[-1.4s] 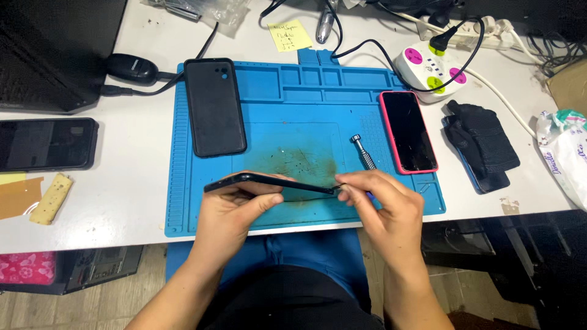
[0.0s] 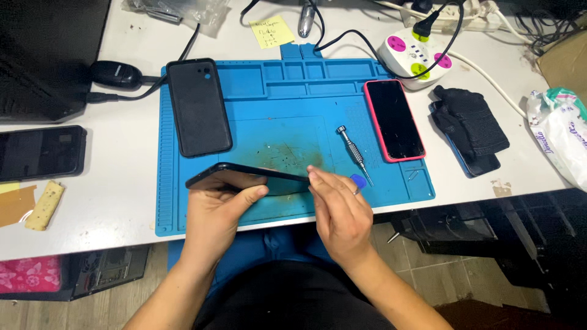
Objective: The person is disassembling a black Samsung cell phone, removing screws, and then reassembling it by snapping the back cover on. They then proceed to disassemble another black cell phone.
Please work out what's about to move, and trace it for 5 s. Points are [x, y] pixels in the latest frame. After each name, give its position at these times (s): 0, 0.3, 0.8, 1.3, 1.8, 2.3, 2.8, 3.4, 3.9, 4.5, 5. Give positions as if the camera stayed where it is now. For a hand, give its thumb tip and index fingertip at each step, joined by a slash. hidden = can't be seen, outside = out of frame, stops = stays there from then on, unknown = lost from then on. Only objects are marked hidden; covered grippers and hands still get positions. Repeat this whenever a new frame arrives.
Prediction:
black smartphone: [249, 179] [253, 173] [263, 167] [308, 145] [339, 115] [311, 125] [246, 122] [237, 126] [237, 125] [247, 120] [220, 98]
black phone case: [199, 107] [199, 107] [199, 107] [199, 107] [197, 105] [223, 102] [247, 123] [241, 124] [241, 123] [249, 118] [222, 97]
left hand: [271, 188]/[264, 180] [262, 181]/[255, 165] [267, 174]/[261, 155] [281, 158]/[276, 142] [184, 102]/[157, 99] [202, 94]/[197, 71] [218, 100]/[233, 82] [211, 99]/[226, 81] [211, 101]/[227, 83] [237, 124]/[237, 95] [220, 109]/[207, 70]
right hand: [311, 184]/[308, 175] [311, 189]/[315, 171] [315, 187]/[316, 166] [318, 168]/[324, 148] [378, 120]/[370, 129] [356, 106]/[343, 113] [266, 97]/[269, 110] [258, 99]/[265, 124] [252, 112]/[250, 93] [266, 112]/[258, 91] [251, 135]/[245, 116]

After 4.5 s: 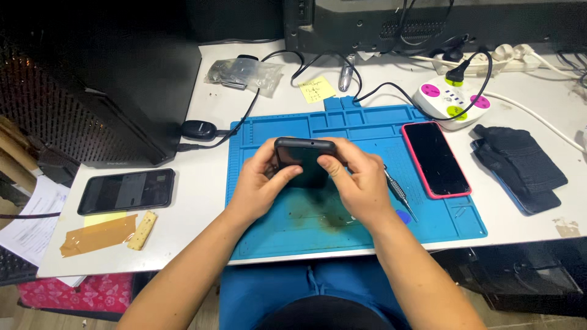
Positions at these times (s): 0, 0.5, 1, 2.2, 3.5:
black smartphone: [305, 163] [284, 147] [307, 131] [317, 181] [317, 188]
black phone case: [305, 161] [284, 146] [307, 131] [318, 182] [317, 189]
left hand: [296, 166]/[297, 144] [284, 155]/[275, 127] [302, 174]/[300, 153] [299, 190]/[289, 151] [303, 185]/[293, 158]
right hand: [322, 157]/[316, 141] [307, 175]/[302, 160] [308, 178]/[312, 136] [328, 200]/[337, 182] [326, 205]/[337, 177]

